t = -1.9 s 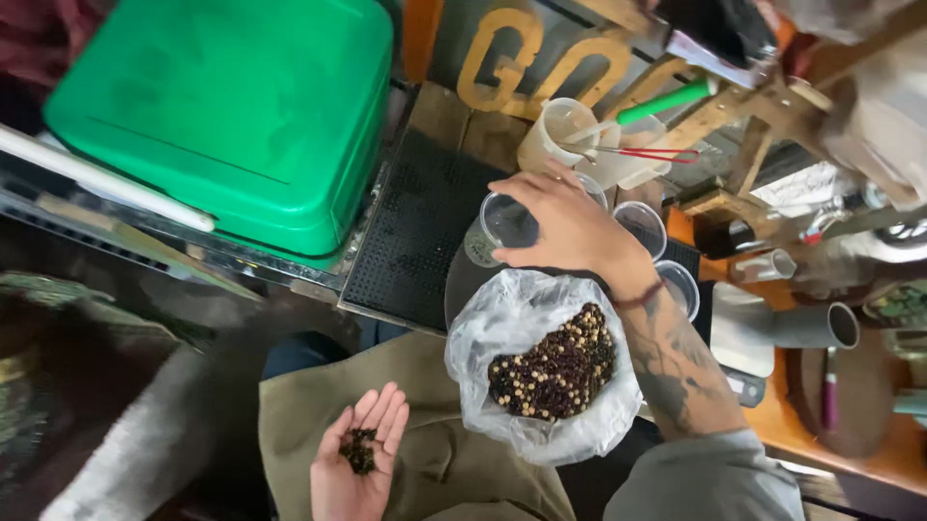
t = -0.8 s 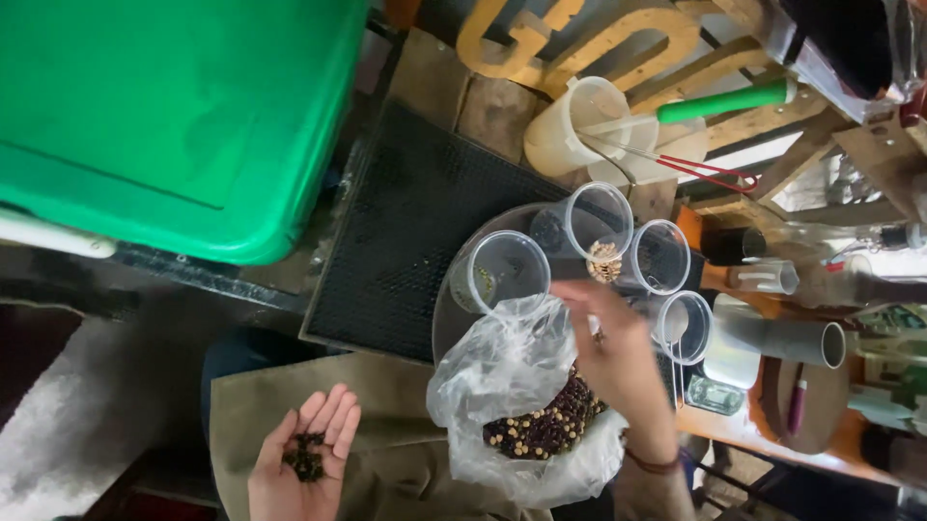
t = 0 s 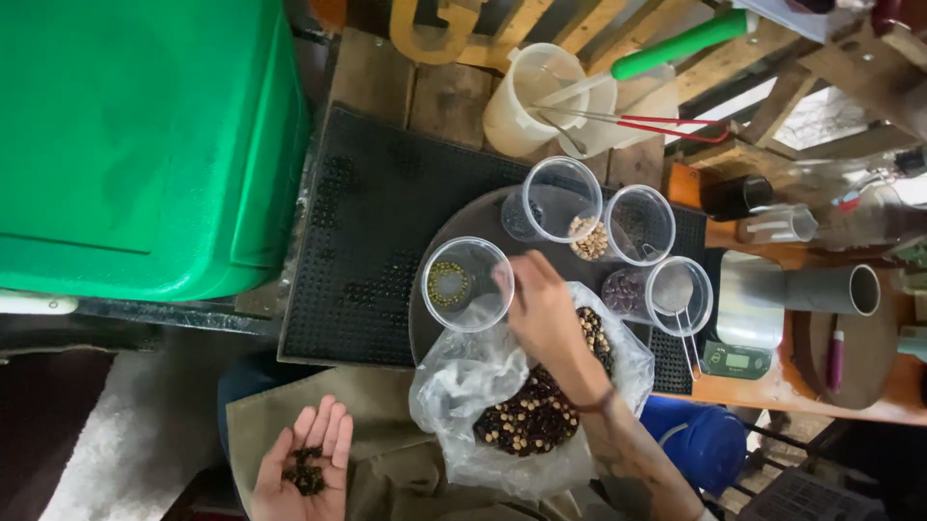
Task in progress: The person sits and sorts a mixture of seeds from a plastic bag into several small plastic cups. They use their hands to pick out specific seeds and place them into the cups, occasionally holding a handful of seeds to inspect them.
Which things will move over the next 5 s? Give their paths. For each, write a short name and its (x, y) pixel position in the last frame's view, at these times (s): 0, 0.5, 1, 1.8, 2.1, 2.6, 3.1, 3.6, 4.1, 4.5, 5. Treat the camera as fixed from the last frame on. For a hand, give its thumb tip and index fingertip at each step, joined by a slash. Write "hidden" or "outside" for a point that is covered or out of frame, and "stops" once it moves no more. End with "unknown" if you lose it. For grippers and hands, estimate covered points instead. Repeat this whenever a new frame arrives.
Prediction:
clear plastic cup with green beans: (463, 284) (468, 288) (493, 263) (490, 248) (492, 245) (491, 242) (490, 244) (489, 246) (485, 245) (488, 252) (503, 276)
handful of green and dark seeds: (303, 470) (297, 475) (289, 477) (287, 485) (277, 485) (275, 489) (273, 486) (273, 485) (273, 479) (270, 478) (272, 459)
left hand: (281, 435)/(313, 410) (275, 438)/(303, 413) (266, 443)/(289, 415) (267, 451)/(288, 425) (253, 451)/(277, 423) (252, 455)/(272, 429) (244, 460)/(272, 425) (240, 462)/(270, 426) (252, 455)/(270, 417) (249, 458)/(266, 420) (255, 440)/(271, 403)
right hand: (499, 275)/(497, 273) (553, 308)/(521, 281) (535, 296)/(500, 297) (491, 186)/(519, 185) (507, 189)/(514, 186) (504, 213)/(499, 177) (505, 209)/(507, 191) (498, 208)/(501, 212) (494, 206)/(501, 215) (507, 215)/(500, 213) (498, 182)/(507, 183)

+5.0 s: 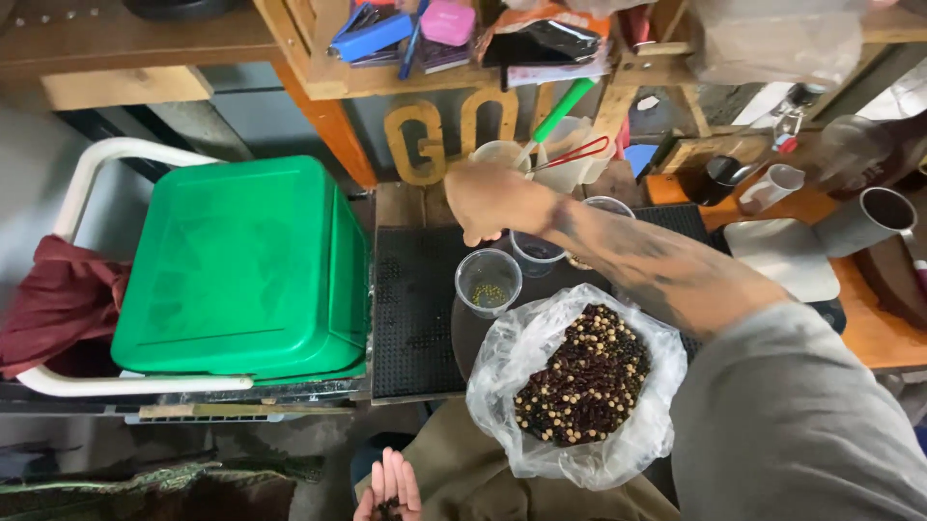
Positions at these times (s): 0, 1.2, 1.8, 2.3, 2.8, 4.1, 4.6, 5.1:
handful of green and dark seeds: (387, 511) (415, 502) hidden hidden hidden (528, 412) (562, 408) (557, 413)
left hand: (371, 493)/(379, 462) (404, 482)/(413, 450) (310, 435)/(325, 411) unknown
right hand: (482, 234)/(487, 231) (628, 218)/(624, 196) (748, 283)/(745, 268) (751, 321)/(745, 305) (762, 332)/(753, 316) (573, 384)/(563, 359) (618, 361)/(583, 345) (605, 366)/(568, 360)

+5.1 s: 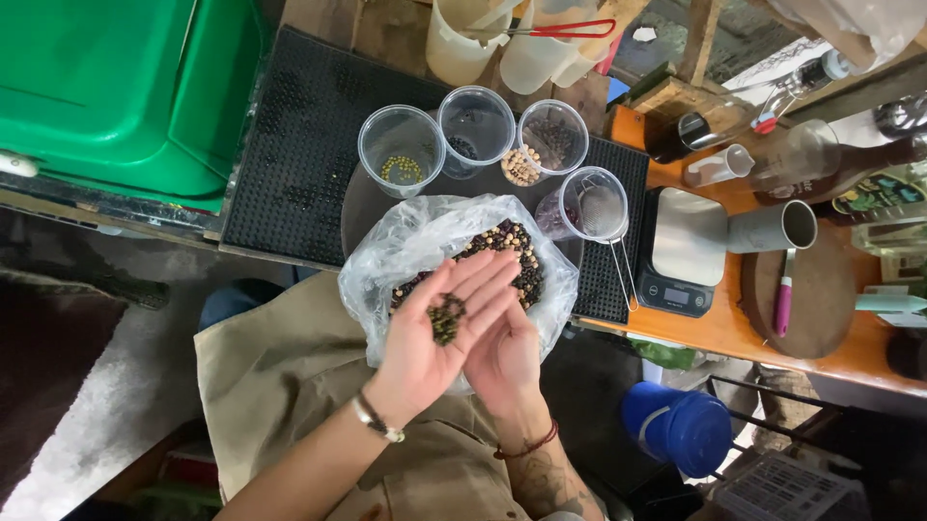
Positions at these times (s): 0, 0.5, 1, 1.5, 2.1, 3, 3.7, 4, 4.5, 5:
handful of green and dark seeds: (445, 318) (352, 348) (357, 372) (350, 377) (362, 363) (442, 341) (321, 352) (310, 373) (289, 391) (292, 391)
left hand: (446, 273)/(490, 251) (341, 303)/(387, 276) (350, 322)/(397, 300) (341, 327)/(391, 303) (360, 309)/(417, 286) (450, 289)/(497, 267) (317, 300)/(370, 269) (303, 323)/(352, 294) (280, 340)/(332, 309) (278, 342)/(335, 309)
right hand: (511, 284)/(476, 267) (499, 293)/(483, 243) (529, 173)/(521, 109) (459, 153)/(431, 74) (484, 269)/(426, 253) (486, 290)/(442, 271) (503, 281)/(464, 252) (483, 286)/(462, 251) (511, 176)/(495, 154) (503, 128)/(497, 120)

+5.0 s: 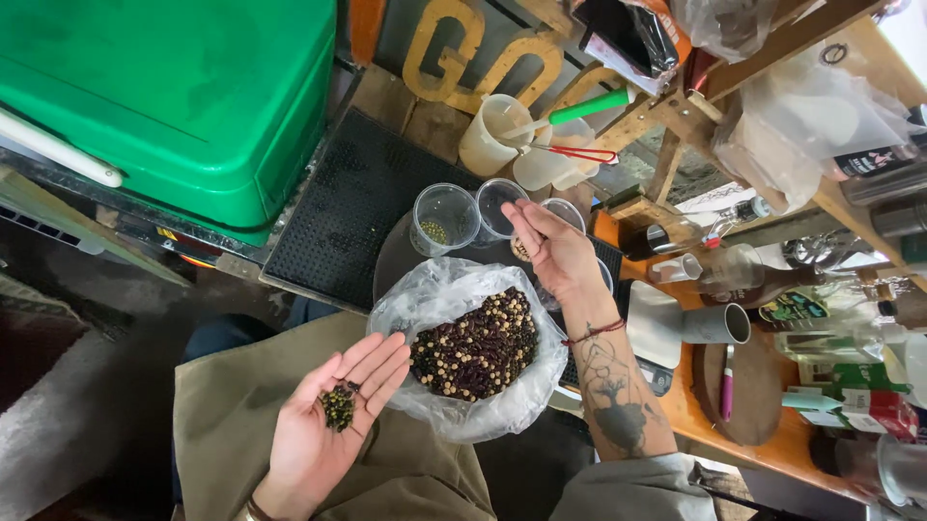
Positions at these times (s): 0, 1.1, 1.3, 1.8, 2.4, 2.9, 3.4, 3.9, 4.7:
right hand: (530, 211)/(524, 205) (501, 203)/(468, 194) (503, 220)/(470, 193) (493, 223)/(465, 202) (488, 211)/(463, 190) (494, 223)/(468, 200) (528, 214)/(500, 181) (543, 222)/(524, 195) (537, 199)/(526, 196)

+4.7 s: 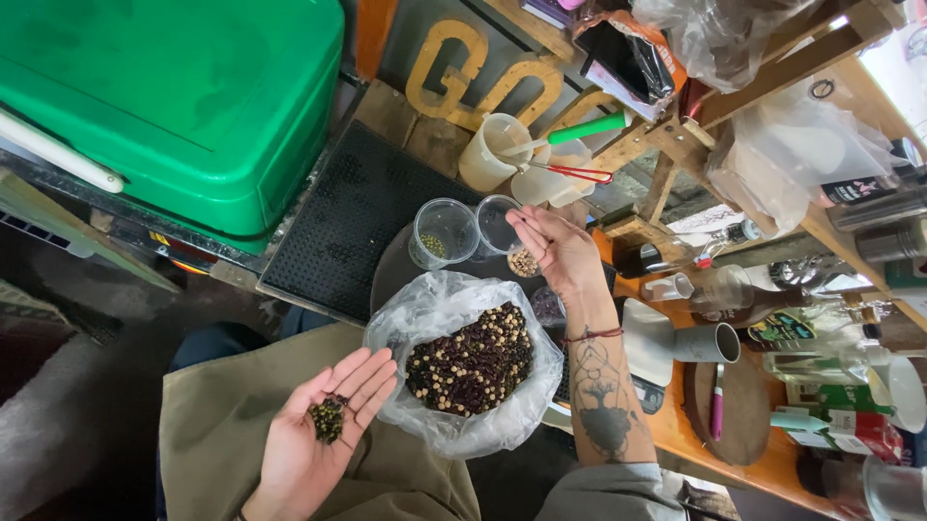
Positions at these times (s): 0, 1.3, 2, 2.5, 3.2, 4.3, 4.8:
handful of green and dark seeds: (327, 418) (328, 419) (319, 423) (321, 423) (325, 420) (439, 396) (441, 396)
left hand: (326, 370)/(369, 350) (327, 372)/(370, 352) (318, 375)/(362, 353) (319, 375)/(363, 353) (322, 371)/(368, 350) (445, 345)/(486, 325) (451, 344)/(489, 324)
right hand: (536, 214)/(524, 211) (544, 236)/(523, 201) (482, 230)/(466, 205) (542, 187)/(475, 196) (616, 224)/(544, 183) (492, 355)/(440, 331) (479, 356)/(437, 338)

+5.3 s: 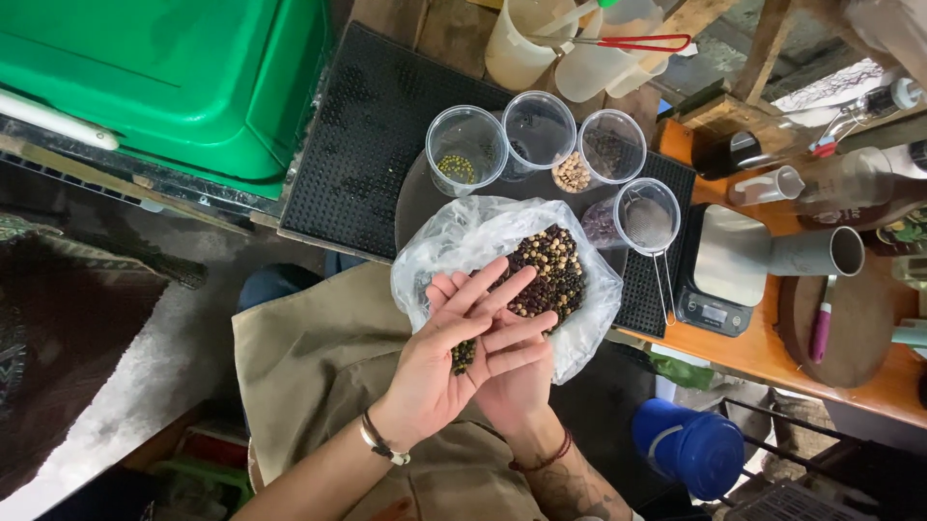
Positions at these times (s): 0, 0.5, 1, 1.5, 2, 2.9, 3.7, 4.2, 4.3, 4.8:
handful of green and dark seeds: (462, 355) (451, 353) (452, 359) (451, 353) (454, 353) (431, 344) (425, 343) (467, 187) (468, 185) (421, 228)
few black beans: hidden hidden hidden hidden hidden hidden (509, 334) (520, 329) (526, 327) (551, 299)
left hand: (486, 316)/(506, 261) (467, 329)/(509, 275) (481, 338)/(513, 287) (472, 308)/(520, 288) (464, 298)/(524, 294) (436, 286)/(495, 273) (437, 295)/(484, 264) (472, 128)/(508, 99) (476, 129)/(508, 99) (438, 190)/(469, 140)
right hand: (497, 299)/(450, 276) (497, 310)/(446, 275) (492, 316)/(434, 284) (491, 319)/(436, 290) (492, 322)/(440, 290) (505, 313)/(475, 297) (512, 310)/(490, 286) (528, 314)/(487, 274) (538, 306)/(495, 272) (556, 295)/(528, 235)

